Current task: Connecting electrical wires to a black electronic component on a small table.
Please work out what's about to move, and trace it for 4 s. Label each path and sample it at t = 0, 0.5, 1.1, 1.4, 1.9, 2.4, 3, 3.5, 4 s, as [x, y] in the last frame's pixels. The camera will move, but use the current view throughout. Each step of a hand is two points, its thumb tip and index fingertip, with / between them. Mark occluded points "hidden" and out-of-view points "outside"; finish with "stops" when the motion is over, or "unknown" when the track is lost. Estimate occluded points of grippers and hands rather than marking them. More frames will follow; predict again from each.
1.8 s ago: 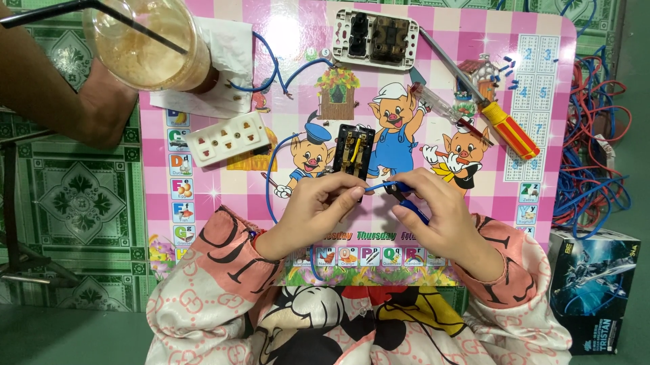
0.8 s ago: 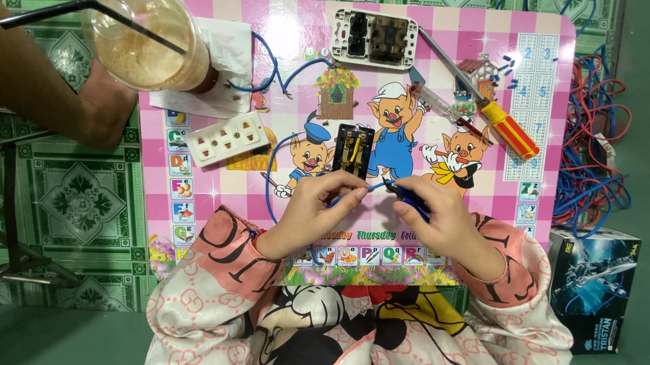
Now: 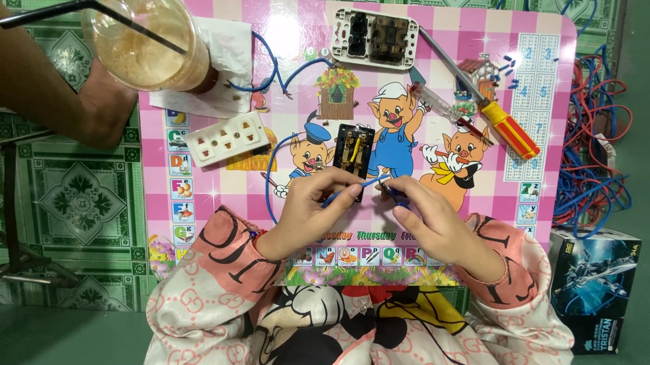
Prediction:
blue insulated wire: [329, 201] [329, 202] [329, 202] [329, 201] [330, 201] [363, 183] [331, 204] stops

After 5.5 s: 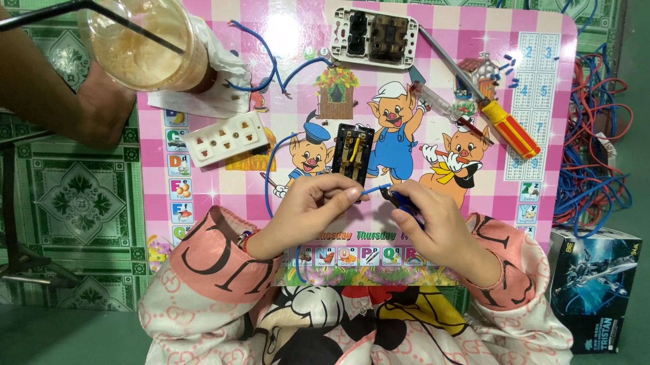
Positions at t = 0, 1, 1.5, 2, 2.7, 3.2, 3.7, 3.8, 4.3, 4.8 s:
blue insulated wire: [366, 193] [330, 206] [329, 206] [330, 205] [330, 203] [365, 189] [326, 206] stops
right hand: [396, 208]/[386, 191] [402, 205]/[385, 204] [401, 206]/[387, 205] [398, 202]/[382, 204] [395, 199]/[380, 203] [396, 211]/[382, 197] [397, 212]/[382, 204] [396, 214]/[381, 203] [400, 208]/[384, 198] [400, 205]/[382, 197]

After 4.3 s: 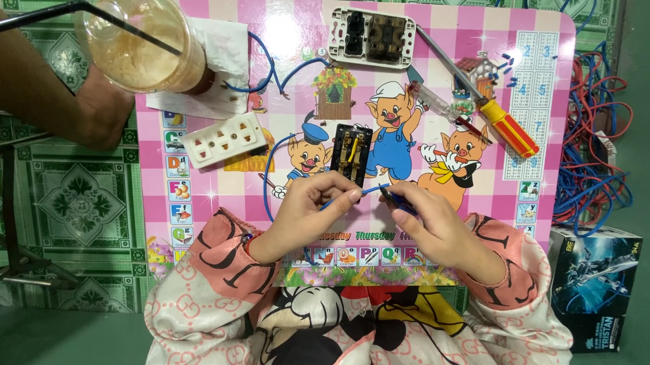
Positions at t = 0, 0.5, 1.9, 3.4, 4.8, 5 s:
blue insulated wire: [326, 205] [327, 204] [327, 203] [367, 197] [367, 207] [367, 204]
left hand: [354, 193]/[361, 193] [354, 192]/[361, 192] [354, 189]/[361, 191] [354, 196]/[363, 203] [354, 205]/[360, 220] [355, 200]/[358, 220]
right hand: [399, 207]/[383, 198] [399, 204]/[381, 197] [396, 202]/[380, 197] [389, 214]/[384, 188] [385, 219]/[386, 187] [386, 209]/[387, 170]

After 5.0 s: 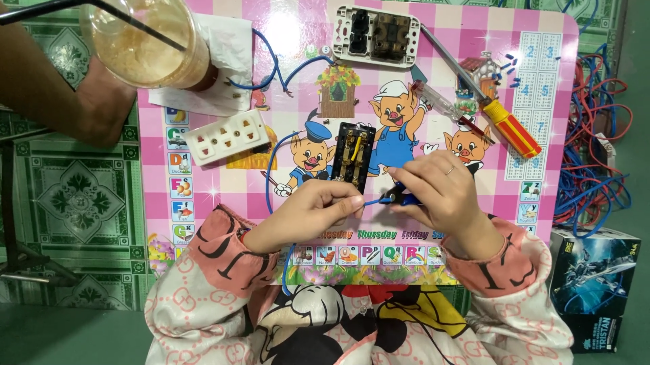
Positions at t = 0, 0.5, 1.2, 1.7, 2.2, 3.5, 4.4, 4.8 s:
blue insulated wire: [369, 203] [367, 204] [333, 202] [319, 203] [336, 219] [376, 240] [379, 228] [342, 238]
blue-handled wire cutters: [404, 196] [403, 200] [402, 199] [412, 167] [418, 160] stops
left hand: [357, 199]/[360, 219] [356, 202]/[359, 225] [355, 195]/[362, 193] [347, 197]/[352, 199] [364, 216]/[368, 226] [369, 233]/[350, 248] [372, 222]/[352, 246] [371, 213]/[352, 243]
right hand: [387, 208]/[389, 169] [390, 212]/[383, 176] [399, 196]/[384, 195] [398, 176]/[411, 148] [411, 221]/[385, 219] [389, 236]/[387, 253] [404, 233]/[378, 232] [395, 210]/[386, 223]

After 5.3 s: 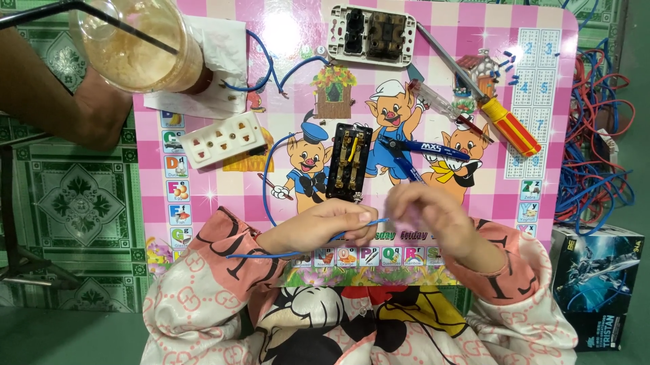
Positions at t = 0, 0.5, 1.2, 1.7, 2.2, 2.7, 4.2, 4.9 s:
blue insulated wire: [334, 239] [332, 233] [330, 229] [330, 229] [329, 229] [331, 228] stops
blue-handled wire cutters: [416, 158] [413, 157] [410, 217] [410, 211] [408, 207] [409, 208] [402, 209] [402, 212]
left hand: [369, 216]/[344, 243] [364, 206]/[343, 234] [360, 195]/[342, 226] [361, 195]/[343, 226] [360, 195]/[343, 225] [362, 195]/[344, 225] [357, 189]/[339, 220] [357, 191]/[337, 222]
right hand: [426, 206]/[395, 219] [403, 196]/[429, 139] [407, 232]/[396, 207] [405, 228]/[397, 200] [403, 225]/[395, 195] [402, 226]/[395, 197] [393, 220]/[386, 199] [401, 225]/[385, 203]

